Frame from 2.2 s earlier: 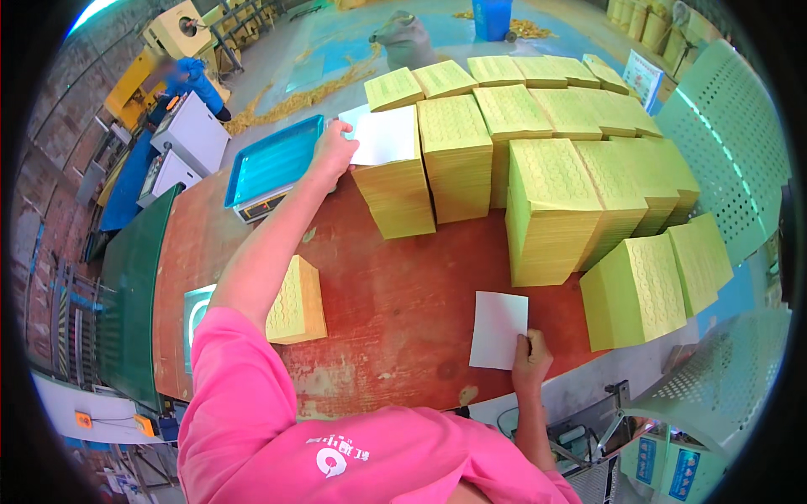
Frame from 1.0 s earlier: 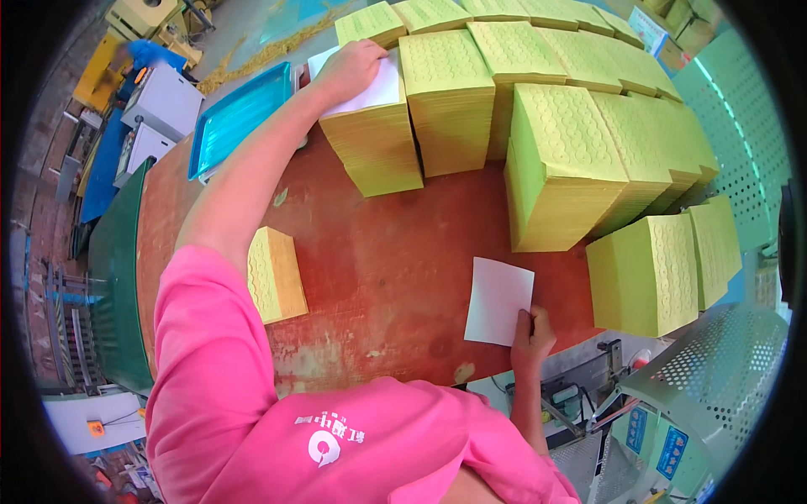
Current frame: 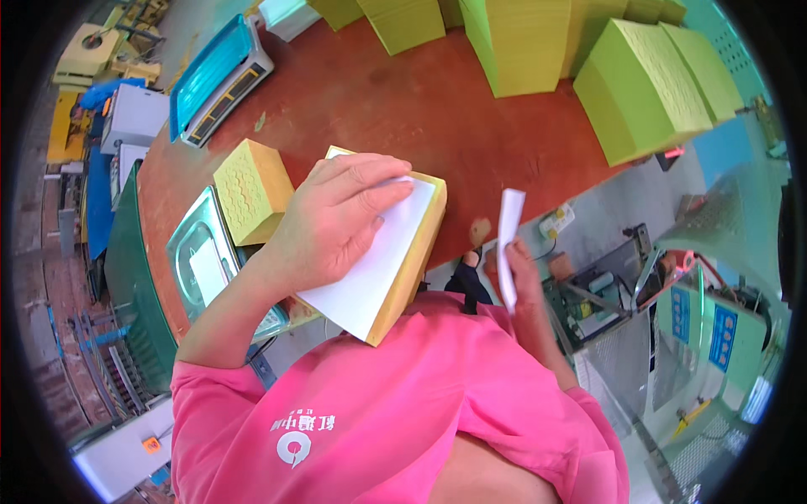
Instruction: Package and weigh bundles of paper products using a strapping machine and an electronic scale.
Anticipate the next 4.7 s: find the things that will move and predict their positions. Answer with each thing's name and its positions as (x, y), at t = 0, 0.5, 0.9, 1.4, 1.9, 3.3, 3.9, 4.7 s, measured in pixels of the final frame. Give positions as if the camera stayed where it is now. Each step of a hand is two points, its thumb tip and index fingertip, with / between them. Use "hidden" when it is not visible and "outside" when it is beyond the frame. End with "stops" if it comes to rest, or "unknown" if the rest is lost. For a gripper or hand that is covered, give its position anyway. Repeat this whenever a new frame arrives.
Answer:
yellow paper stack: (385, 252) (385, 221) (388, 244) (596, 373) (595, 383) (600, 390) (591, 382) (629, 386)
white paper sheet: (372, 258) (355, 222) (348, 219) (599, 367) (604, 363) hidden hidden hidden
white paper sheet: (508, 246) (433, 265) (444, 307) (612, 424) (614, 428) hidden hidden hidden
left hand: (366, 208)/(398, 177) (356, 181)/(327, 111) (377, 214)/(392, 187) (617, 361)/(620, 364) (627, 351)/(630, 346) (630, 361)/(620, 353) (617, 352)/(605, 350) (652, 380)/(649, 363)
right hand: (504, 245)/(497, 239) (441, 276)/(435, 270) (468, 321)/(465, 316) (611, 436)/(614, 424) (613, 426)/(613, 415) (616, 434)/(617, 421) (611, 426)/(611, 417) (648, 431)/(650, 418)

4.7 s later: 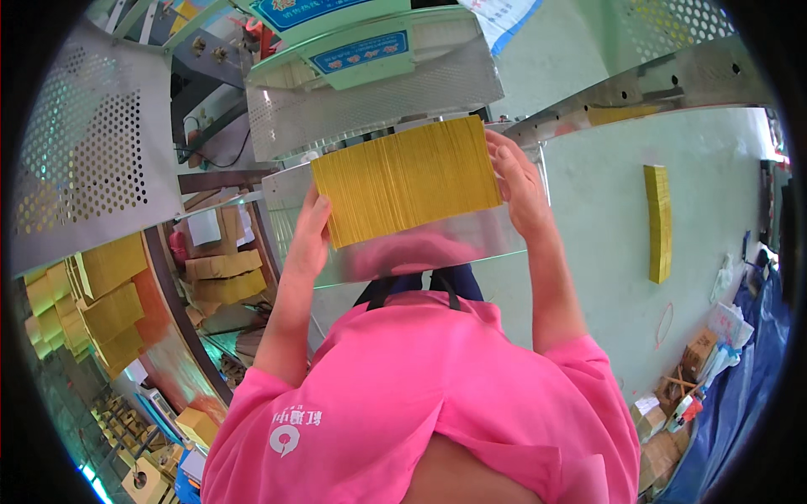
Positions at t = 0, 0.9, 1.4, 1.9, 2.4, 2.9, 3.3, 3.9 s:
yellow paper stack: (407, 181) (423, 188) (396, 215) (404, 215) (413, 201) (418, 225) (425, 211) (412, 210)
left hand: (322, 197)/(333, 176) (381, 196)/(353, 173) (289, 216)/(325, 202) (337, 245)/(341, 213) (323, 213)/(351, 194) (291, 189)/(351, 204) (325, 206)/(352, 203) (334, 228)/(352, 214)
right hand: (493, 154)/(486, 136) (478, 187)/(469, 157) (495, 172)/(474, 163) (486, 179)/(470, 168) (488, 176)/(469, 165) (490, 180)/(489, 200) (493, 189)/(488, 206) (487, 201)/(476, 181)

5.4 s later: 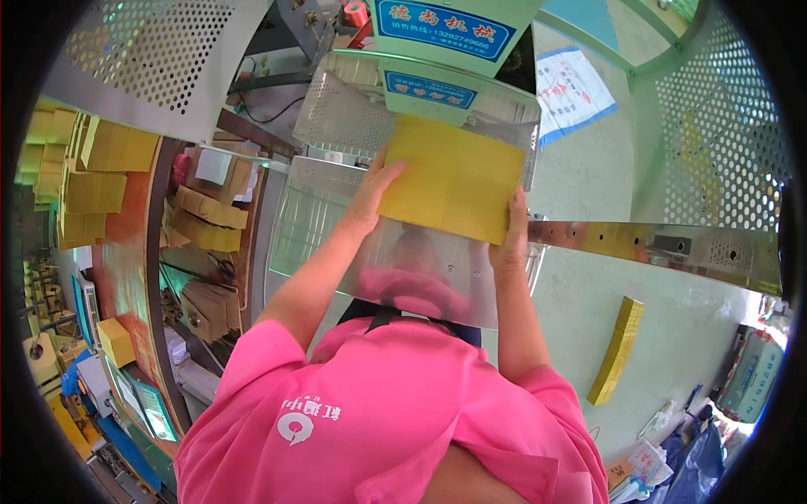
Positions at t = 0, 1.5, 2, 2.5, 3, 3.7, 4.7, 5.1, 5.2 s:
yellow paper stack: (451, 179) (480, 181) (413, 250) (416, 250) (428, 292) (561, 454) (605, 462) (604, 447) (601, 442)
left hand: (402, 164)/(402, 141) (431, 162)/(431, 154) (338, 238)/(347, 228) (342, 229)/(349, 225) (378, 231)/(390, 236) (590, 423)/(582, 423) (621, 443)/(615, 440) (615, 433)/(609, 434) (612, 427)/(605, 427)
right hand: (519, 194)/(508, 170) (524, 203)/(513, 190) (481, 262)/(470, 255) (481, 256)/(476, 251) (478, 292)/(476, 282) (549, 451)/(549, 443) (585, 466)/(584, 461) (584, 452)/(584, 447) (584, 446)/(583, 442)

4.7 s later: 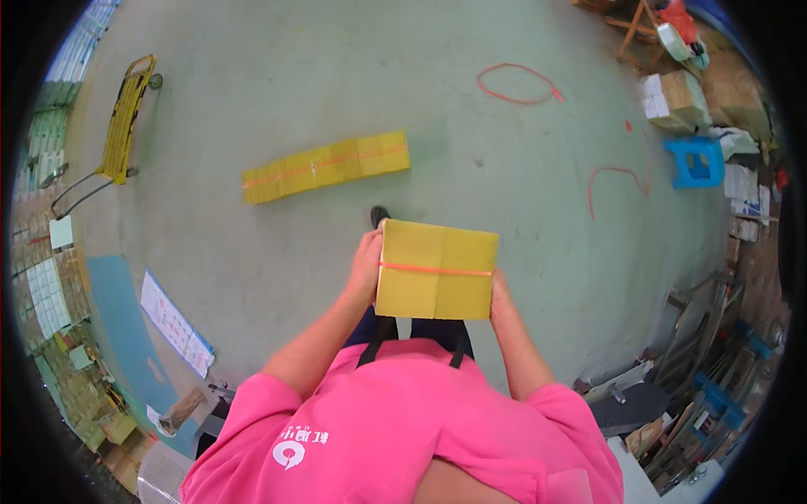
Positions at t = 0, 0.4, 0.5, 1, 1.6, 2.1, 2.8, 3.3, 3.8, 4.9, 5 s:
yellow paper stack: (436, 270) (452, 172) (452, 162) (432, 144) (433, 147) (429, 143) (428, 147) (428, 147) hidden hidden hidden
left hand: (381, 233)/(387, 233) (415, 149)/(427, 152) (416, 143)/(427, 147) (407, 147)/(407, 154) (420, 165)/(409, 166) (415, 161)/(400, 159) (341, 274)/(342, 276) (420, 408)/(425, 405) (454, 440)/(457, 434) outside outside
right hand: (479, 258)/(467, 258) (488, 178)/(478, 180) (483, 165)/(476, 167) (460, 144)/(456, 145) (461, 140)/(456, 147) (456, 146)/(454, 151) (450, 260)/(448, 244) (469, 300)/(460, 294) (431, 333)/(425, 323) outside outside

